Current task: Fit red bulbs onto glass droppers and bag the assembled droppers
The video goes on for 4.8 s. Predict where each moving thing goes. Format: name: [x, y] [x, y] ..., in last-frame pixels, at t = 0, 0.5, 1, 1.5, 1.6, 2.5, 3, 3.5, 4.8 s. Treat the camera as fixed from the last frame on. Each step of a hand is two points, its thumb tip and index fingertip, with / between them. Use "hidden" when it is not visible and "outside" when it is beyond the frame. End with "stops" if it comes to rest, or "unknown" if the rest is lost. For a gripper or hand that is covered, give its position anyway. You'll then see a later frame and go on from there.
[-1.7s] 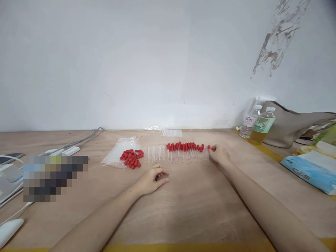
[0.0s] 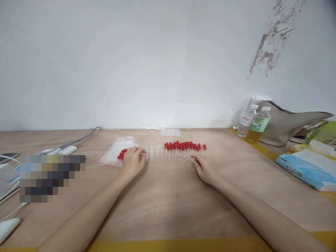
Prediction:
red rubber bulb: hidden [140, 148] [160, 161] [163, 168] [163, 168] [165, 176] [165, 175] [166, 174] [206, 149]
clear glass dropper tube: [192, 158] [188, 161] [183, 165] [174, 168] [174, 168] [174, 176] [174, 175] [173, 174] hidden
left hand: [146, 154]/[146, 154] [138, 150]/[139, 149] [162, 162]/[160, 161] [165, 171]/[166, 169] [166, 171]/[167, 170] [167, 178]/[169, 178] [168, 177]/[169, 178] [169, 176]/[169, 176] [163, 173]/[165, 171]
right hand: [195, 161]/[191, 157] [194, 166]/[188, 164] [189, 167]/[185, 168] [180, 170]/[177, 170] [180, 170]/[178, 171] [179, 175]/[178, 179] [178, 174]/[181, 182] [175, 172]/[177, 181] [204, 151]/[206, 152]

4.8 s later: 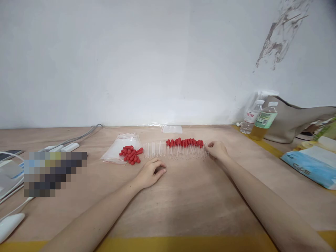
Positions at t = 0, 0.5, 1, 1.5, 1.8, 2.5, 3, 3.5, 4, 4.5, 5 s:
red rubber bulb: hidden hidden hidden [137, 146] [145, 149] [165, 159] [167, 162] [168, 164] [169, 171] stops
clear glass dropper tube: hidden hidden hidden hidden [192, 158] [183, 160] [180, 163] [179, 167] [180, 171] [179, 171] [177, 173]
left hand: [165, 170]/[167, 168] [164, 170]/[166, 168] [164, 170]/[166, 168] [142, 145]/[142, 146] [143, 150]/[141, 149] [164, 156]/[163, 156] [171, 165]/[171, 161] [172, 167]/[172, 166] [173, 174]/[174, 174] stops

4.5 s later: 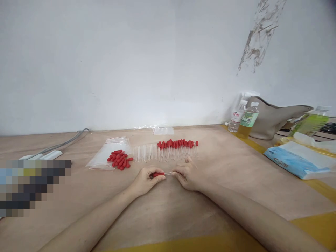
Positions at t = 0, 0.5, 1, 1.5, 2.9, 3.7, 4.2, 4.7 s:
red rubber bulb: [159, 174] [159, 177] [159, 178] [190, 138] [197, 143] hidden hidden hidden
clear glass dropper tube: [170, 174] [168, 176] [168, 177] [194, 144] hidden hidden hidden hidden
left hand: [165, 176]/[165, 176] [165, 178]/[166, 177] [164, 185]/[164, 178] [162, 182]/[163, 173] [162, 181]/[163, 174] [159, 172]/[156, 175] [134, 159]/[132, 160] [138, 149]/[139, 147]
right hand: [174, 173]/[175, 177] [171, 174]/[172, 183] [170, 177]/[174, 183] [192, 144]/[192, 148] [194, 144]/[198, 149] [197, 144]/[199, 148] [184, 160]/[184, 158] [184, 162]/[181, 159]

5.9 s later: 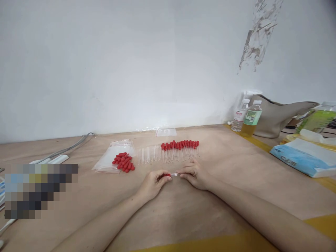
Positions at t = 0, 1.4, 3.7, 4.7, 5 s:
red rubber bulb: [167, 175] [205, 152] hidden hidden hidden
left hand: [170, 177]/[172, 178] [167, 177]/[167, 166] [122, 153]/[119, 155] [160, 170]/[161, 170] [162, 172]/[163, 173]
right hand: [181, 176]/[175, 175] [199, 151]/[197, 152] [159, 154]/[160, 152] [183, 158]/[182, 157] [183, 164]/[180, 164]

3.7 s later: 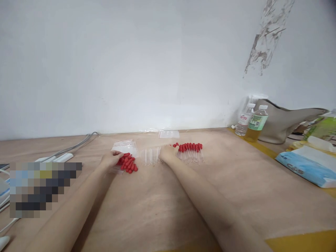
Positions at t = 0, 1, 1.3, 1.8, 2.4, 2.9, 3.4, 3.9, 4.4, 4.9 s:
red rubber bulb: hidden [162, 172] [163, 172] [165, 174] [166, 179] [166, 180] [166, 182] [164, 178] [164, 178] [183, 140]
clear glass dropper tube: hidden [185, 162] [182, 165] [176, 173] [176, 178] [176, 179] [175, 180] [175, 177] [175, 177] [187, 147]
left hand: [125, 154]/[122, 156] [164, 172]/[165, 172] [165, 174]/[166, 176] [168, 176]/[166, 175] [169, 178]/[172, 179] [170, 182]/[171, 182] [171, 183]/[171, 184] [169, 180]/[171, 178] [168, 180]/[170, 178] [164, 180]/[166, 177]
right hand: [162, 156]/[163, 153] [187, 161]/[185, 160] [187, 167]/[183, 167] [183, 176]/[180, 175] [181, 178]/[179, 180] [181, 177]/[179, 181] [177, 178]/[180, 187] [180, 177]/[179, 179] [179, 178]/[180, 182] [185, 146]/[188, 153]

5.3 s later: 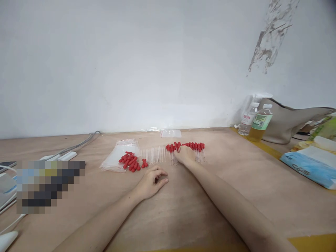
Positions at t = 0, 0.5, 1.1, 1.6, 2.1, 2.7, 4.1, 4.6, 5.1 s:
red rubber bulb: hidden hidden hidden hidden [167, 172] [169, 173] [170, 183] [188, 151] [185, 146]
clear glass dropper tube: hidden hidden hidden [186, 166] [183, 166] [179, 173] [179, 181] [192, 159] hidden
red rubber bulb: hidden hidden hidden [154, 167] [169, 164] stops
left hand: [167, 180]/[169, 177] [150, 162]/[143, 160] [141, 160]/[141, 153] [144, 161]/[147, 156] [168, 174]/[172, 168] [174, 176]/[175, 173] [175, 183]/[177, 186] [165, 175]/[166, 170] [165, 176]/[166, 175]
right hand: [177, 151]/[179, 154] [166, 154]/[167, 153] [165, 151]/[167, 152] [190, 167]/[190, 167] [189, 169]/[185, 167] [184, 175]/[181, 175] [180, 181]/[186, 187] [193, 159]/[191, 163] [182, 147]/[186, 153]

